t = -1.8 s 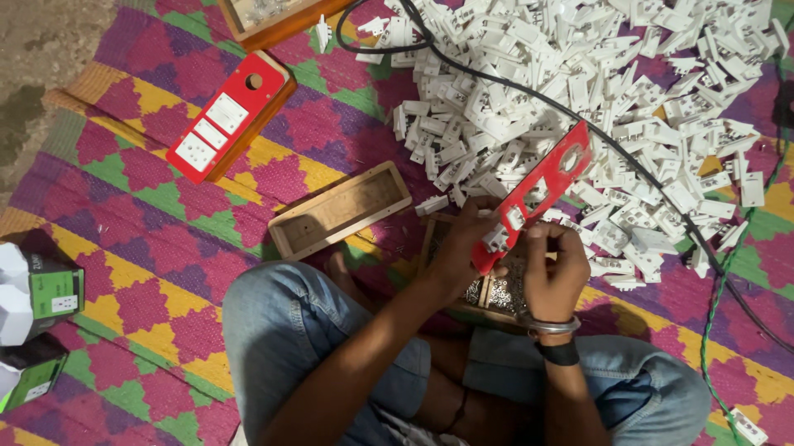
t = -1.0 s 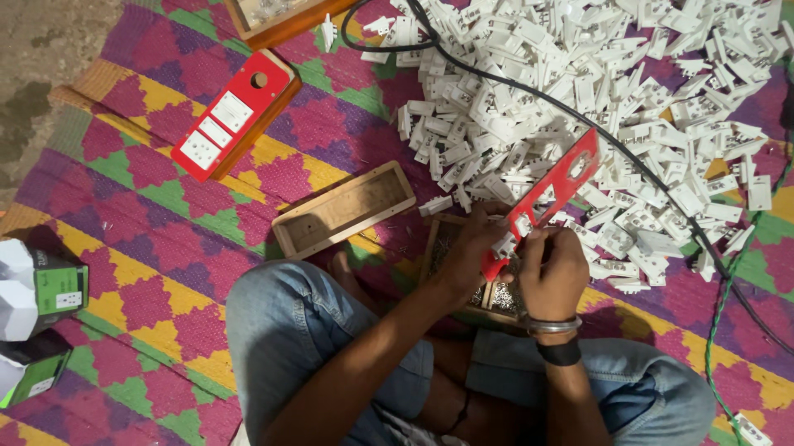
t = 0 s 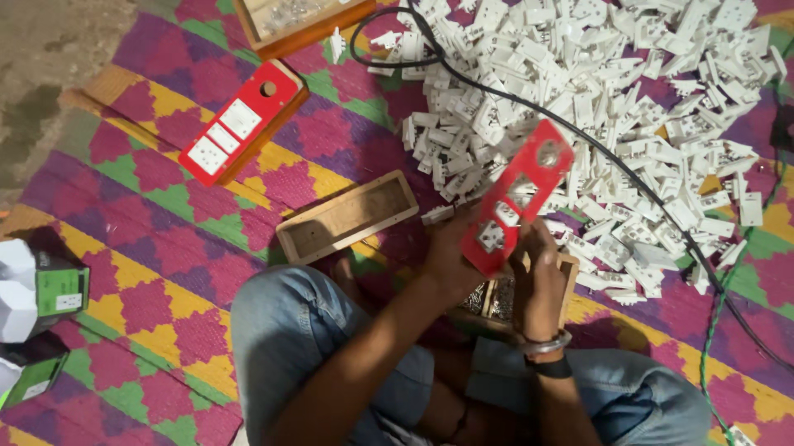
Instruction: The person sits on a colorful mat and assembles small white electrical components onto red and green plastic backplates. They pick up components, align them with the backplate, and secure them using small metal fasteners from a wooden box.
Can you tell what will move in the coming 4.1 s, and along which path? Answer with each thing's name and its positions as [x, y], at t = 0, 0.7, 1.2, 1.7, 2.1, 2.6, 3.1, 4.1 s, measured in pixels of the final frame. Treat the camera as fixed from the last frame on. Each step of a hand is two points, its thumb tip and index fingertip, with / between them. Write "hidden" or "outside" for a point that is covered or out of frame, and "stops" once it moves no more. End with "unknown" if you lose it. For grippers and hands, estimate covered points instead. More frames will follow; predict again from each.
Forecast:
red faceplate with cutouts: [519, 198] [513, 193] [567, 230] [567, 232] [564, 228] [566, 231] [568, 234] [507, 179]
left hand: [471, 204]/[498, 205] [481, 210]/[486, 201] [528, 253]/[529, 238] [532, 259]/[532, 241] [529, 253]/[527, 238] [532, 255]/[530, 241] [535, 258]/[533, 244] [474, 232]/[453, 171]
right hand: [556, 257]/[544, 226] [503, 300]/[506, 286] [559, 259]/[559, 252] [553, 258]/[550, 252] [549, 252]/[549, 248] [552, 247]/[556, 247] [560, 245]/[580, 256] [615, 247]/[622, 239]

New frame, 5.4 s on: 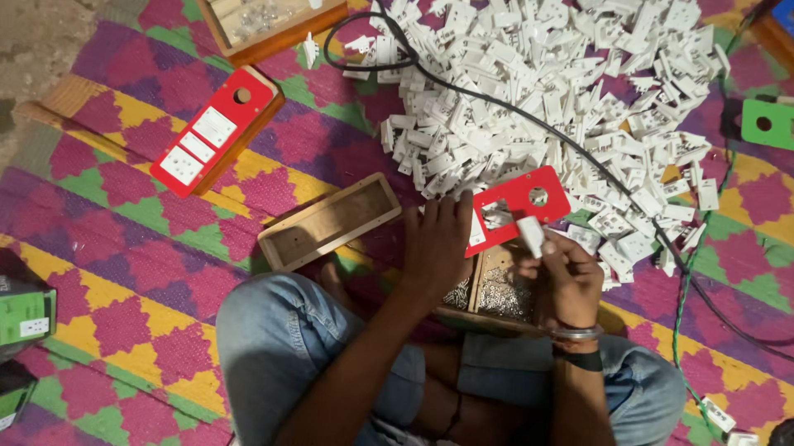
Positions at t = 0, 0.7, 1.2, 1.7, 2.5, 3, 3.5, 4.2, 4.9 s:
red faceplate with cutouts: [502, 212] [516, 251] [511, 235] [492, 195] [516, 244] [513, 244] [511, 232] [503, 209] [489, 203]
white switch module: [531, 235] [516, 255] [502, 238] [477, 201] [506, 247] [505, 245] [500, 235] [490, 213] [478, 207]
white switch module: hidden hidden hidden hidden [530, 259] [522, 240] [516, 231] [506, 208] [494, 202]
left hand: [461, 244]/[465, 189] [467, 277]/[498, 217] [469, 262]/[481, 201] [455, 234]/[448, 174] [460, 262]/[493, 210] [473, 265]/[492, 209] [469, 256]/[481, 201] [460, 238]/[465, 185] [458, 238]/[454, 183]
right hand: [550, 244]/[544, 232] [530, 253]/[517, 232] [546, 244]/[549, 235] [573, 209]/[580, 197] [547, 254]/[536, 240] [522, 247]/[532, 232] [519, 249]/[526, 239] [455, 300]/[448, 289] [465, 286]/[453, 279]

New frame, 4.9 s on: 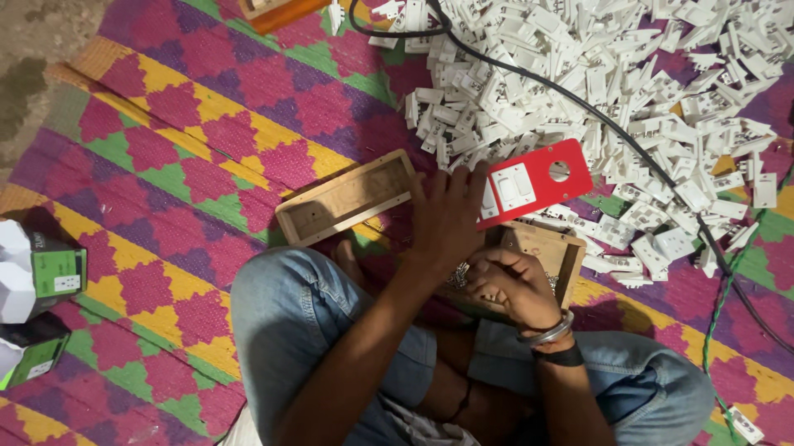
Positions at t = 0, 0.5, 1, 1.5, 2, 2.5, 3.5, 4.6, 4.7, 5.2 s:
red faceplate with cutouts: [517, 186] [523, 196] [535, 214] [534, 219] [531, 194] [531, 191] [537, 212] [539, 212] [542, 212] [540, 198]
white switch module: [505, 190] [512, 198] [525, 216] [526, 220] [517, 198] [516, 196] [527, 214] [530, 214] [528, 215] [525, 203]
white switch module: [522, 185] [530, 194] [542, 213] [543, 217] [533, 194] [533, 191] [543, 209] [546, 210] [544, 210] [541, 198]
left hand: [481, 221]/[481, 163] [481, 225]/[491, 169] [491, 243]/[507, 182] [494, 244]/[511, 184] [494, 235]/[489, 171] [485, 218]/[489, 167] [492, 247]/[506, 183] [501, 245]/[504, 186] [500, 249]/[503, 187] [494, 236]/[495, 169]
right hand: [484, 271]/[472, 263] [544, 252]/[536, 248] [564, 241]/[556, 234] [552, 239]/[553, 236] [542, 240]/[542, 249] [478, 284]/[474, 270] [536, 234]/[542, 225] [543, 230]/[541, 231] [539, 230]/[539, 229] [530, 233]/[528, 239]

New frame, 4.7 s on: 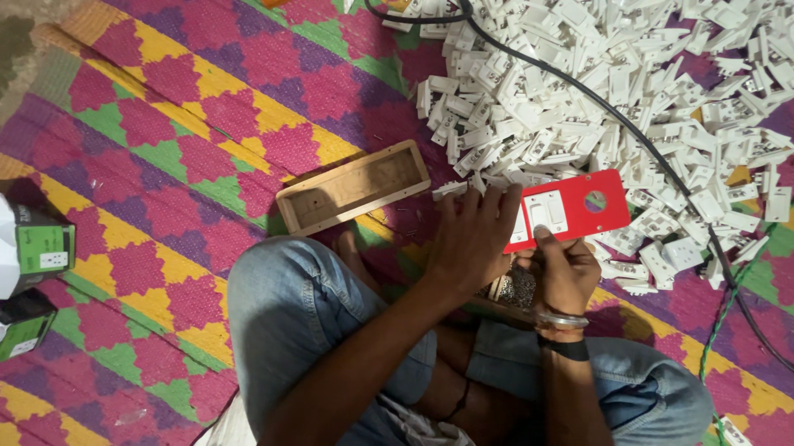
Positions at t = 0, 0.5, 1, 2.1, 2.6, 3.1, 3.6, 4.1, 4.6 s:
red faceplate with cutouts: [551, 212] [550, 198] [541, 184] [558, 232] [555, 242] [551, 256] [532, 171] [540, 192] [553, 243]
white switch module: [537, 214] [535, 202] [524, 189] [546, 232] [546, 244] [547, 257] [515, 176] [526, 196] [547, 244]
white switch module: [555, 211] [552, 198] [541, 184] [564, 234] [563, 244] [563, 259] [532, 171] [544, 192] [562, 242]
left hand: [505, 248]/[514, 184] [500, 234]/[507, 165] [495, 217]/[496, 160] [496, 248]/[534, 194] [509, 246]/[539, 207] [508, 258]/[541, 218] [485, 211]/[487, 149] [490, 216]/[504, 162] [514, 241]/[540, 205]
right hand: [546, 230]/[546, 229] [536, 233]/[534, 238] [477, 281]/[476, 266] [586, 239]/[588, 231] [574, 234]/[577, 232] [566, 245]/[575, 231] [477, 274]/[475, 257] [493, 269]/[490, 260] [568, 240]/[565, 231]

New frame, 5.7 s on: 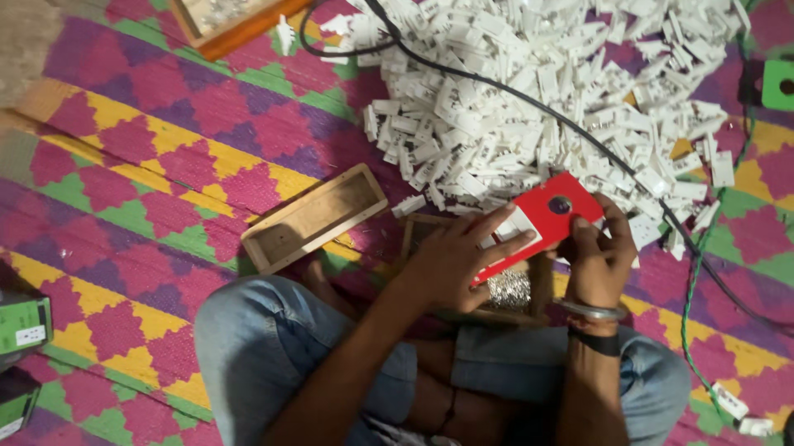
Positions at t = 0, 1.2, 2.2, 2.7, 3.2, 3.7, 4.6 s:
red faceplate with cutouts: [531, 227] [487, 201] [497, 219] [504, 226] [486, 205] [487, 200] [504, 211]
white switch module: [511, 228] [487, 207] [499, 225] [505, 230] [489, 204] [491, 201] [506, 214]
white switch module: [526, 222] [496, 193] [509, 212] [514, 217] [496, 190] [498, 186] [515, 201]
left hand: [486, 290]/[531, 238] [458, 237]/[483, 224] [468, 253]/[492, 245] [472, 257]/[494, 246] [451, 229]/[482, 217] [458, 226]/[478, 222] [482, 246]/[501, 197]
right hand: [581, 217]/[592, 196] [521, 242]/[516, 237] [528, 224]/[524, 220] [545, 214]/[530, 235] [558, 235]/[535, 201] [484, 286]/[486, 267] [535, 234]/[527, 230]

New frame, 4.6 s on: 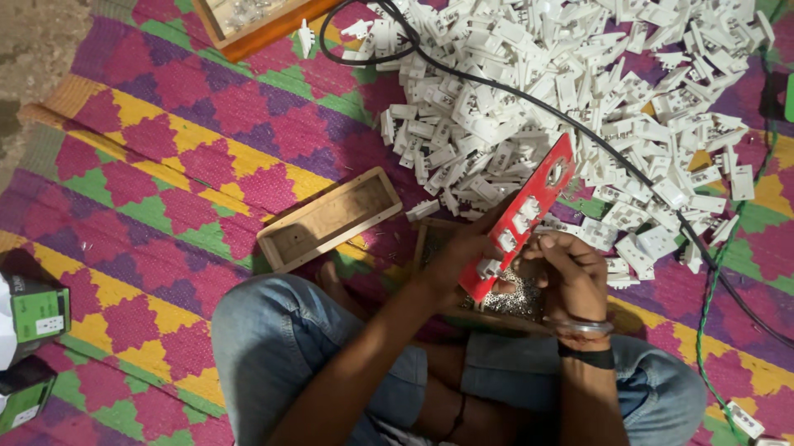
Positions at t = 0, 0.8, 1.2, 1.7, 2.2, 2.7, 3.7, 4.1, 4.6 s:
red faceplate with cutouts: [519, 218] [515, 222] [497, 213] [506, 211] [510, 213] [510, 217] [530, 247] [531, 247] [523, 243]
white switch module: [521, 222] [517, 223] [500, 211] [507, 213] [509, 219] [510, 222] [532, 252] [532, 252] [520, 247]
white switch module: [530, 208] [526, 209] [508, 198] [515, 200] [516, 205] [518, 210] [542, 243] [543, 243] [531, 236]
left hand: [496, 253]/[516, 204] [490, 250]/[512, 219] [469, 231]/[498, 221] [488, 246]/[497, 195] [494, 251]/[502, 200] [496, 248]/[507, 196] [508, 284]/[528, 230] [510, 284]/[529, 229] [500, 275]/[522, 223]
right hand: [549, 242]/[541, 238] [533, 239]/[530, 230] [553, 247]/[537, 220] [497, 285]/[495, 263] [497, 294]/[498, 255] [493, 294]/[494, 260] [558, 240]/[553, 235] [555, 242]/[551, 237] [542, 233]/[549, 230]

